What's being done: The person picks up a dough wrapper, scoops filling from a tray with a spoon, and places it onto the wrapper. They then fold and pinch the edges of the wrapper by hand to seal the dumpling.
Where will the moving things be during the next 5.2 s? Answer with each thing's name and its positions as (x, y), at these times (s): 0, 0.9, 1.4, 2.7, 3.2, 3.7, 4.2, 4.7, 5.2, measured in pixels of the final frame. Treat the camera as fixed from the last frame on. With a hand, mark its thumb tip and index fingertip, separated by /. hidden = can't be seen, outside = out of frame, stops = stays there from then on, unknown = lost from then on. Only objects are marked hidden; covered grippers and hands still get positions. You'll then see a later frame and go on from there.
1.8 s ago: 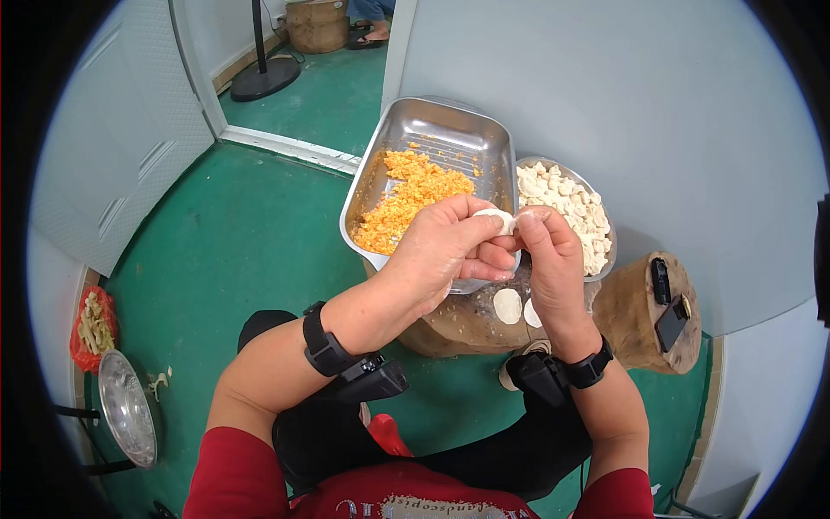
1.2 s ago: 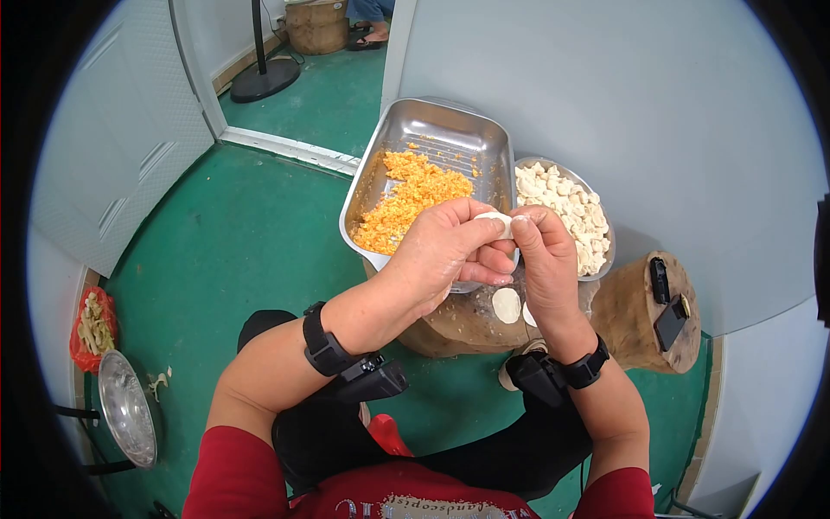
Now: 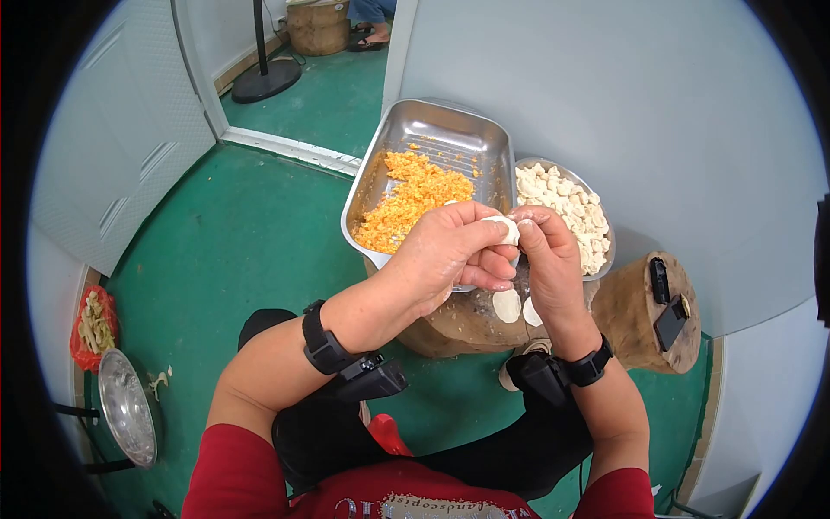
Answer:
white dumpling: (503, 230) (498, 236) (503, 242) (503, 248) (502, 247) (510, 249) (509, 250) (523, 261) (522, 263)
left hand: (504, 223)/(508, 234) (504, 232)/(501, 239) (504, 234)/(506, 242) (506, 241)/(501, 243) (504, 245)/(497, 244) (513, 248)/(505, 247) (512, 246)/(507, 248) (523, 254)/(521, 257) (519, 253)/(518, 255)
right hand: (524, 223)/(514, 216) (514, 235)/(512, 233) (520, 236)/(518, 240) (516, 242)/(506, 235) (515, 241)/(510, 240) (520, 240)/(514, 244) (518, 242)/(517, 244) (543, 239)/(534, 236) (536, 249)/(531, 245)

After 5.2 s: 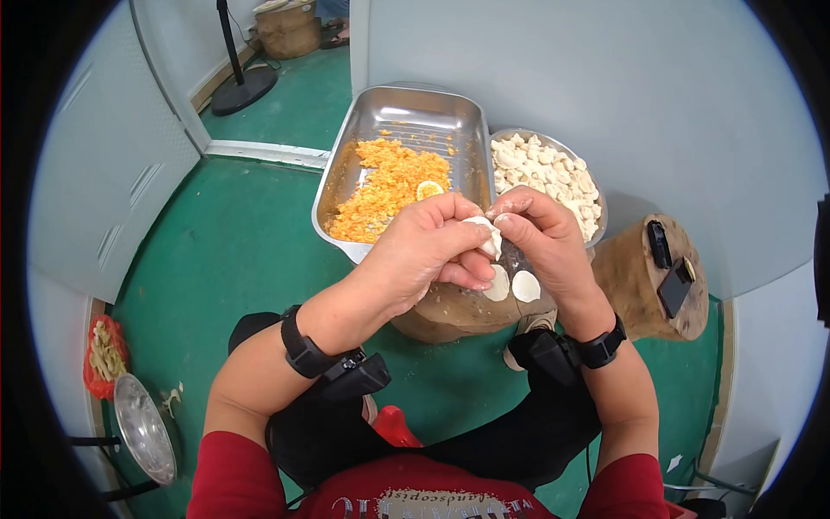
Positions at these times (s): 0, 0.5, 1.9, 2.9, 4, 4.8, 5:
white dumpling: (488, 235) (482, 238) (484, 234) (490, 245) (496, 248) (505, 254) (506, 255)
left hand: (482, 224)/(483, 227) (483, 225)/(480, 211) (486, 228)/(483, 223) (495, 242)/(489, 217) (493, 240)/(491, 238) (501, 249)/(502, 248) (498, 246)/(500, 244)
right hand: (502, 219)/(497, 214) (494, 225)/(486, 220) (496, 226)/(497, 223) (504, 232)/(493, 227) (504, 233)/(500, 233) (516, 229)/(507, 227) (518, 230)/(509, 228)

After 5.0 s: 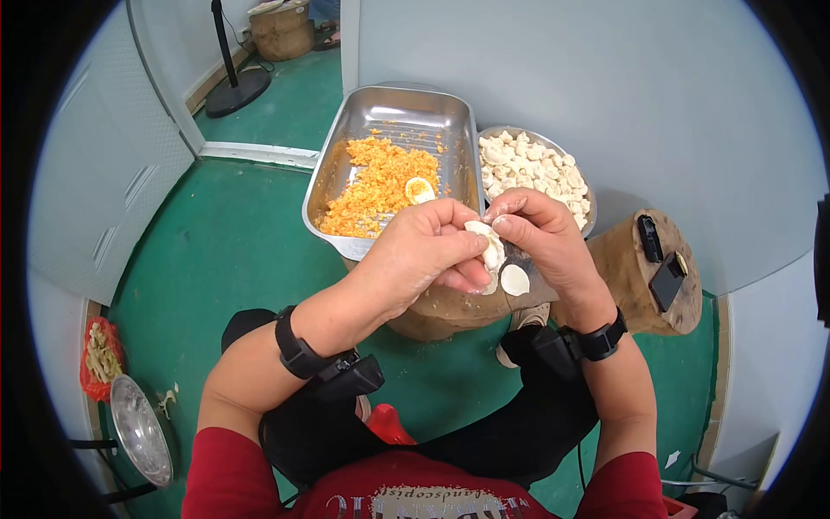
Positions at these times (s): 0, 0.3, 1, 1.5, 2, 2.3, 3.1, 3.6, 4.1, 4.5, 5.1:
white dumpling: (489, 244) (488, 245) (489, 248) (491, 254) (492, 248) (493, 248) (494, 255) (494, 259) (495, 256) (497, 256) (499, 268)
left hand: (481, 234)/(483, 233) (483, 237)/(481, 235) (485, 243)/(475, 236) (486, 247)/(478, 238) (484, 239)/(486, 237) (484, 240)/(486, 238) (490, 242)/(488, 247) (486, 246)/(479, 244) (487, 243)/(486, 242) (488, 241)/(490, 244) (494, 253)/(491, 256)
right hand: (500, 219)/(491, 217) (496, 224)/(489, 219) (493, 225)/(489, 231) (489, 233)/(491, 239) (503, 217)/(496, 221) (501, 228)/(497, 224) (499, 236)/(496, 234) (496, 240)/(490, 232) (499, 233)/(495, 234) (507, 221)/(496, 220) (502, 243)/(495, 238)

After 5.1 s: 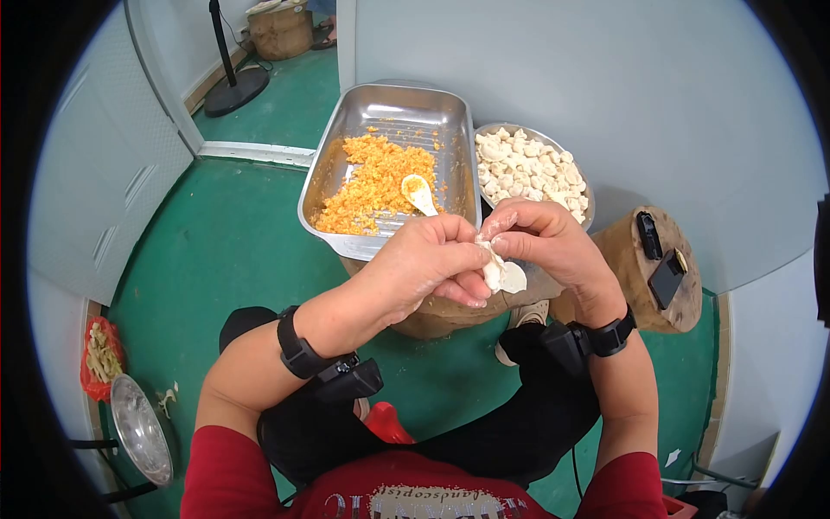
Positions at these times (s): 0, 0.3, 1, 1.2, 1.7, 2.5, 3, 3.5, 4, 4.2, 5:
white dumpling: (493, 265) (494, 269) (503, 271) (504, 274) (504, 275) (501, 272) (486, 252) (483, 250) (490, 250) (486, 251) (464, 194)
left hand: (487, 249)/(484, 252) (489, 253)/(485, 255) (497, 257)/(500, 259) (498, 257)/(503, 260) (497, 255)/(500, 261) (492, 249)/(490, 259) (466, 223)/(480, 230) (462, 221)/(481, 227) (472, 227)/(481, 230) (470, 226)/(479, 229) (450, 193)/(458, 192)
right hand: (495, 238)/(488, 234) (494, 248)/(490, 245) (505, 231)/(486, 230) (503, 239)/(485, 241) (504, 240)/(493, 239) (496, 237)/(494, 238) (541, 211)/(520, 208) (524, 232)/(512, 225) (518, 225)/(501, 209) (511, 224)/(493, 212) (477, 212)/(480, 203)

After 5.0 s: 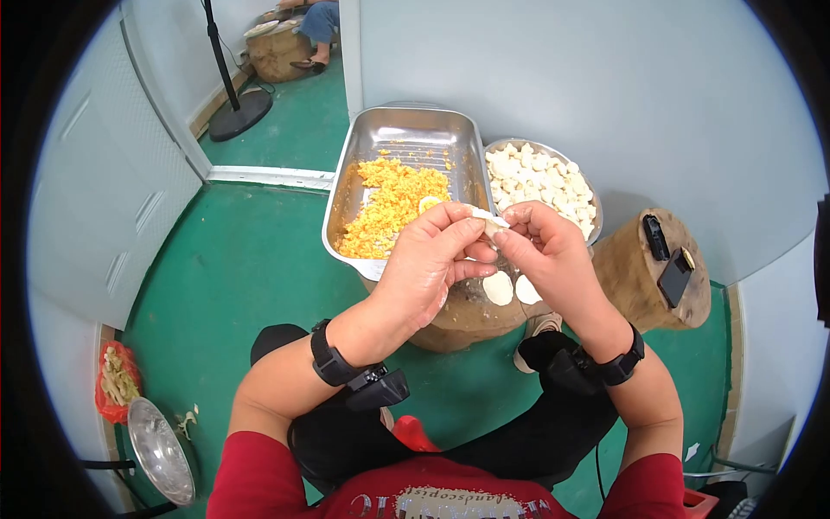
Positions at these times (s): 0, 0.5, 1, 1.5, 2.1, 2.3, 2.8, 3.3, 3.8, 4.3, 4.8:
white dumpling: (489, 221) (480, 232) (485, 234) (502, 274) (563, 326) (557, 298) (568, 209) (558, 208) hidden hidden hidden
left hand: (475, 219)/(481, 217) (473, 223)/(477, 224) (486, 237)/(488, 222) (497, 282)/(501, 251) (553, 321)/(559, 296) (541, 301)/(548, 281) (479, 246)/(492, 244) (470, 239)/(481, 240) (419, 172)/(435, 174) (410, 169)/(426, 171) (411, 180)/(425, 184)
right hand: (500, 235)/(501, 227) (493, 248)/(496, 226) (506, 239)/(506, 226) (528, 273)/(536, 240) (582, 320)/(578, 300) (575, 292)/(568, 279) (574, 213)/(573, 212) (564, 262)/(561, 256) (536, 282)/(532, 274) (537, 284)/(533, 276) (529, 285)/(529, 274)

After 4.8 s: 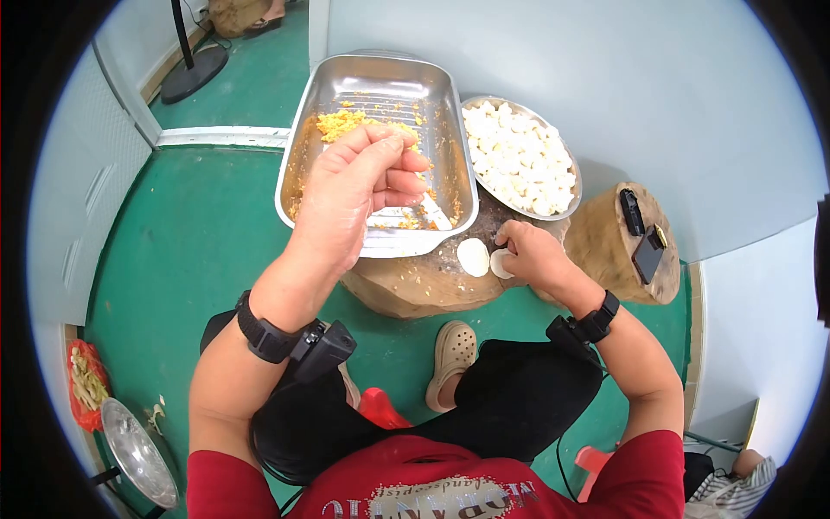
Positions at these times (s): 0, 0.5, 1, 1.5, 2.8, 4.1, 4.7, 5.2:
round dough wrapper: (502, 263) (507, 243) (422, 188) (318, 120) (316, 128) (321, 133) (342, 149) (364, 171)
white spoon: (434, 210) (434, 210) (420, 192) (410, 179) (403, 143) (404, 147) (440, 116) (413, 142)
left hand: (392, 135)/(409, 140) (407, 144)/(418, 153) (424, 165)/(444, 170) (303, 115)/(327, 106) (300, 124)/(322, 117) (308, 129)/(329, 122) (327, 140)/(347, 136) (348, 148)/(369, 147)
right hand: (508, 256)/(509, 244) (521, 244)/(525, 241) (432, 167)/(437, 167) (420, 203)/(447, 196) (404, 142)/(405, 145) (409, 128)/(411, 137) (465, 97)/(459, 103) (417, 134)/(415, 133)

